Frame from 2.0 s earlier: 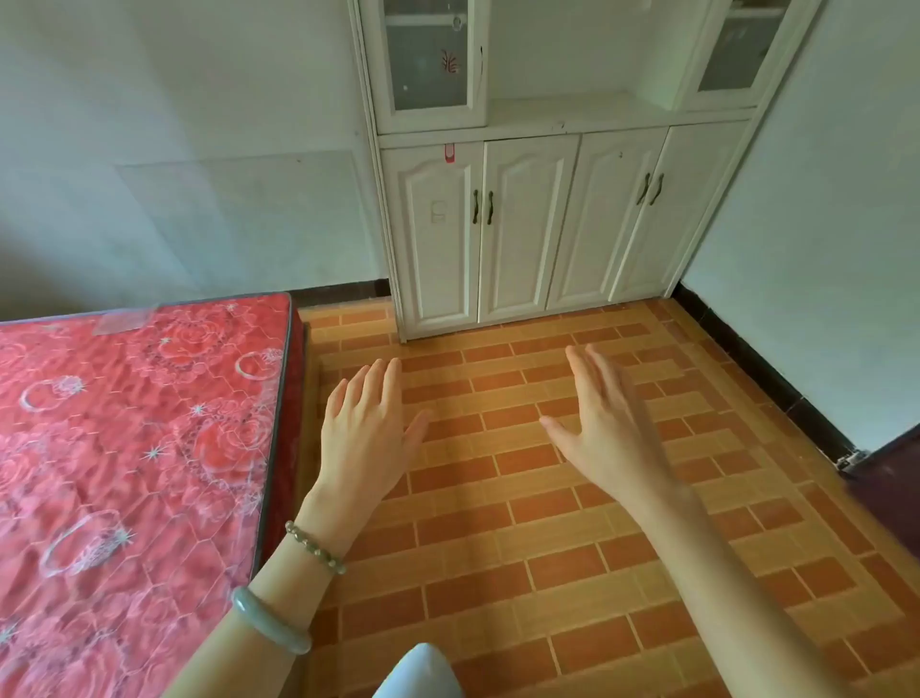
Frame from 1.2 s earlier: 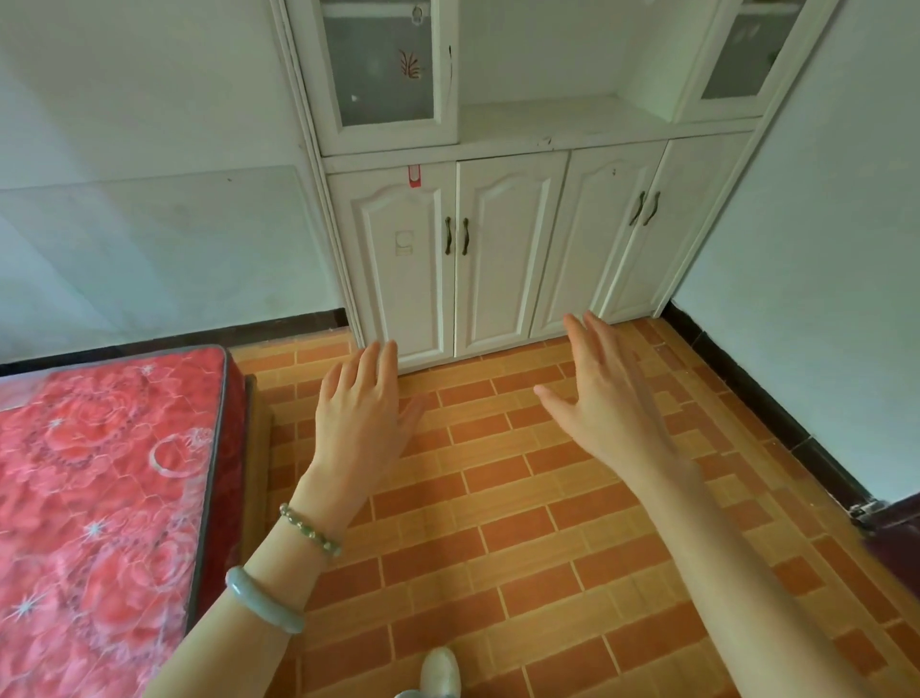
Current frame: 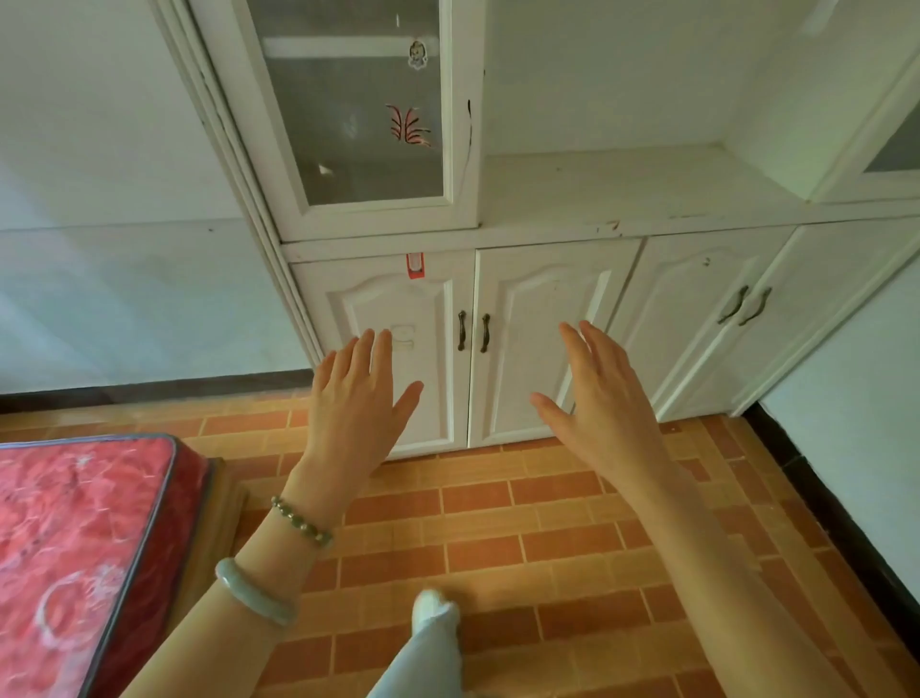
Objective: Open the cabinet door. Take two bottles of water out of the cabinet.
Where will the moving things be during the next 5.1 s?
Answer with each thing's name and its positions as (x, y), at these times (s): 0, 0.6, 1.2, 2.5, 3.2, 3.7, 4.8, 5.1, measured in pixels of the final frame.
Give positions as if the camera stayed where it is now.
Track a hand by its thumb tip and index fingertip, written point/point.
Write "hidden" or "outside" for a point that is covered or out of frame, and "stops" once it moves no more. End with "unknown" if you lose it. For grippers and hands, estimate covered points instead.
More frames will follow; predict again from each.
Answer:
white-framed glass cabinet door: (359, 112) (359, 112) (359, 112) outside outside outside outside outside
left hand: (416, 385)/(380, 338) (430, 229)/(402, 197) (443, 157)/(416, 132) outside outside outside unknown
right hand: (531, 391)/(564, 321) (501, 229)/(525, 182) (504, 170)/(524, 122) outside outside outside outside outside

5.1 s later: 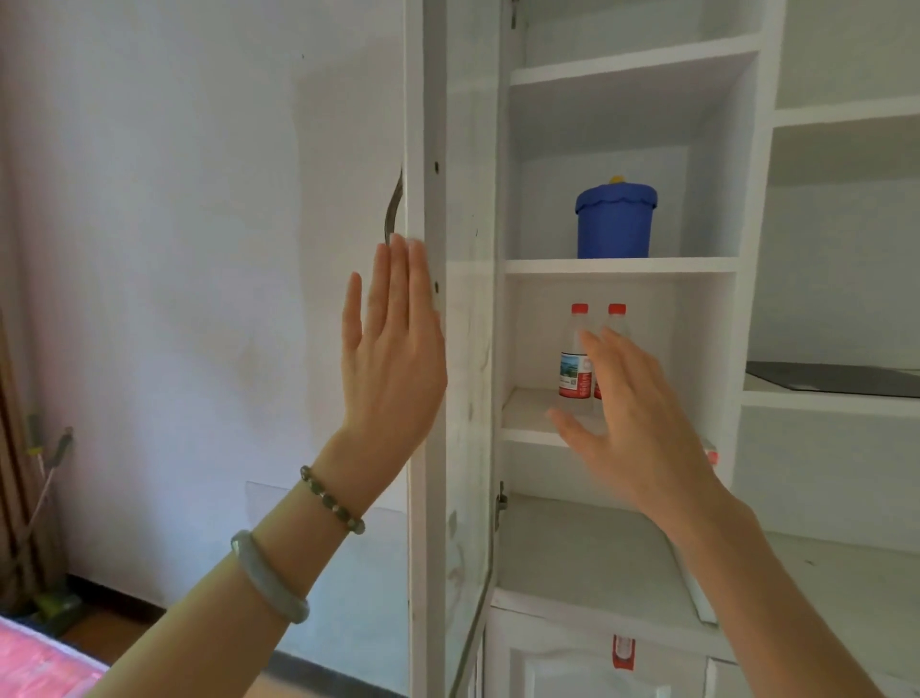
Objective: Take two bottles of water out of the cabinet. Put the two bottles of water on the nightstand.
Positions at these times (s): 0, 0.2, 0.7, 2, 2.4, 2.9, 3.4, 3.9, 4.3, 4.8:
white-framed glass cabinet door: (457, 324) (463, 386) (463, 386) (463, 386) (463, 386) (463, 386) (463, 386) (463, 386) (463, 386) hidden
red-capped water bottle, half full: (575, 360) (575, 360) (575, 360) (577, 356) (579, 354) (577, 371) (546, 412) (428, 459) outside hidden
red-capped water bottle, nearly full: (614, 328) (614, 328) (614, 328) (613, 358) (619, 358) (622, 375) (598, 410) (499, 429) (304, 639) hidden
left hand: (417, 312)/(406, 247) (513, 370)/(507, 301) (619, 413)/(579, 361) (594, 374)/(572, 359) (596, 369)/(572, 352) (604, 387)/(569, 372) (588, 433)/(541, 412) (505, 504)/(419, 474) outside unknown
right hand: (549, 409)/(580, 327) (569, 414)/(599, 335) (662, 414)/(684, 350) (591, 377)/(608, 368) (603, 376)/(619, 362) (611, 404)/(616, 378) (597, 450)/(587, 410) (510, 509)/(474, 436) outside/(239, 664) unknown

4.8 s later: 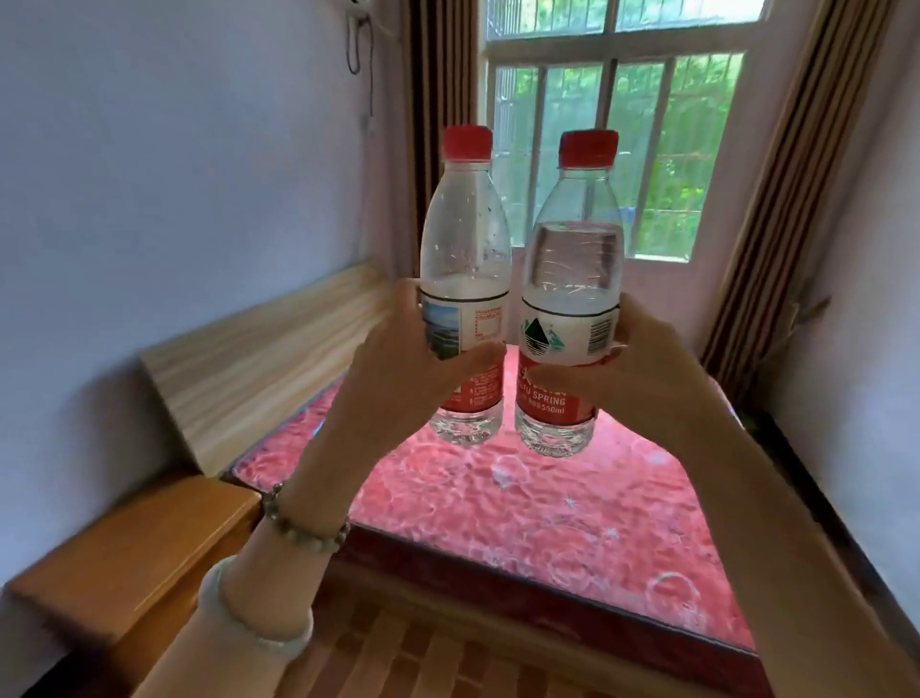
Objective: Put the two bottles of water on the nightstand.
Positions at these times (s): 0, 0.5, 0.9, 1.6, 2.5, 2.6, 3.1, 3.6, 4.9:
red-capped water bottle, half full: (464, 291) (291, 282) (205, 285) (42, 298) (74, 431) (78, 451) (108, 508) (112, 510) (84, 388)
red-capped water bottle, nearly full: (571, 298) (362, 276) (265, 275) (119, 301) (118, 423) (123, 438) (150, 492) (153, 501) (102, 379)
left hand: (505, 346)/(449, 296) (330, 310)/(280, 279) (238, 318)/(173, 293) (80, 333)/(19, 315) (105, 443)/(63, 441) (109, 460)/(68, 462) (135, 513)/(100, 517) (137, 515)/(102, 516) outside
right hand: (530, 377)/(557, 304) (347, 324)/(358, 282) (259, 318)/(265, 280) (111, 333)/(123, 306) (113, 435)/(116, 416) (117, 450)/(120, 431) (145, 504)/(146, 486) (145, 511)/(148, 492) (15, 394)/outside

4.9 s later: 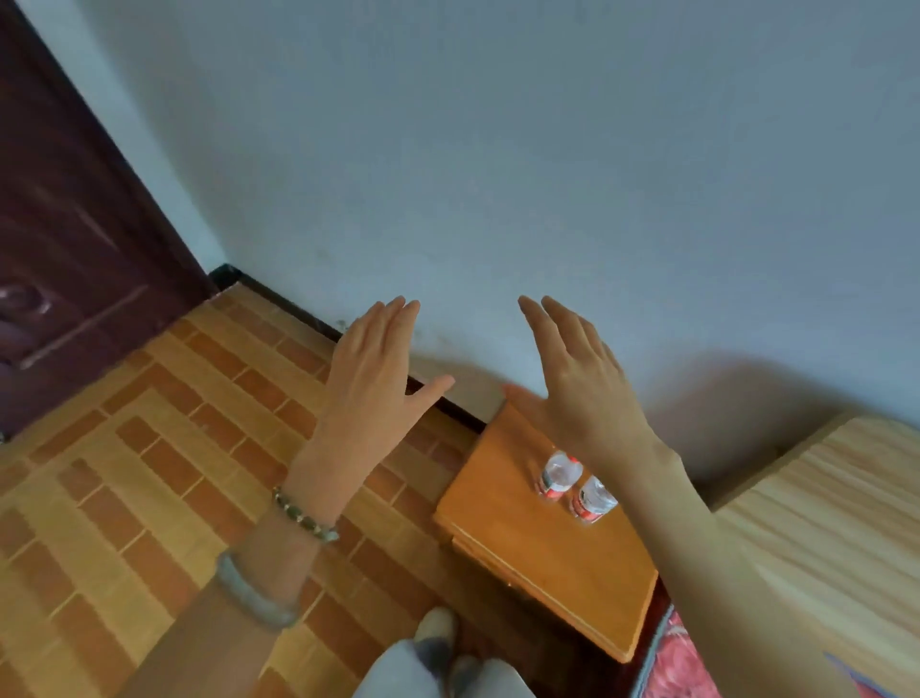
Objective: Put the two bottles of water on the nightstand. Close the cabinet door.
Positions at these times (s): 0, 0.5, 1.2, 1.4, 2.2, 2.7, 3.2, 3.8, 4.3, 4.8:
left hand: (454, 374)/(414, 298) (59, 574)/outside unknown
right hand: (506, 380)/(523, 294) (46, 555)/(30, 446) unknown

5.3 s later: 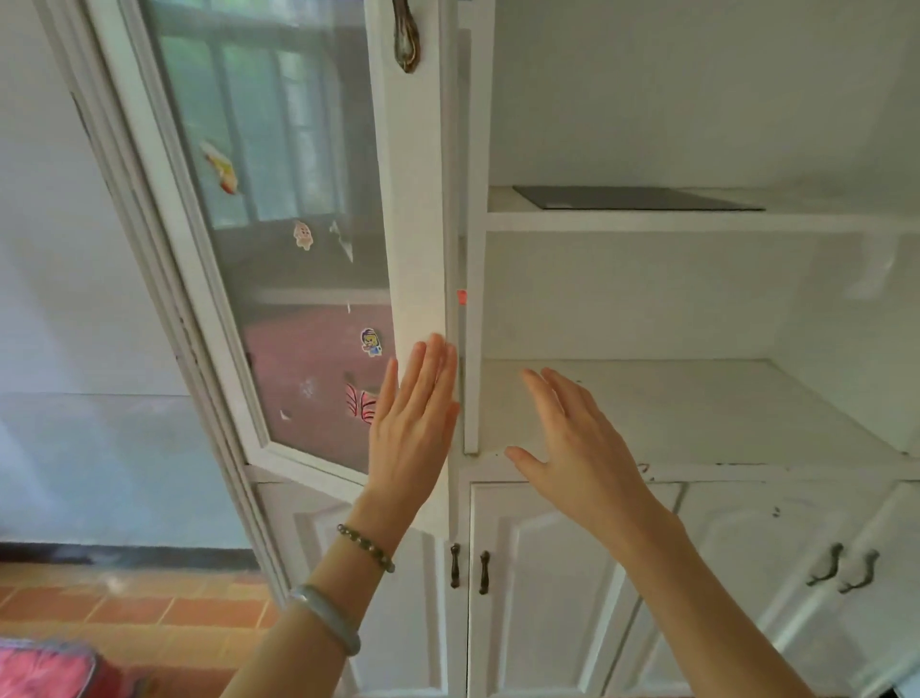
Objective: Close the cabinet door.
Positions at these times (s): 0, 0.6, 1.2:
white-framed glass cabinet door: (295, 245) (321, 233) (332, 234)
left hand: (448, 398)/(444, 346) (499, 363)/(471, 306) (490, 360)/(471, 298)
right hand: (503, 439)/(524, 360) (503, 382)/(518, 320) (499, 366)/(513, 310)

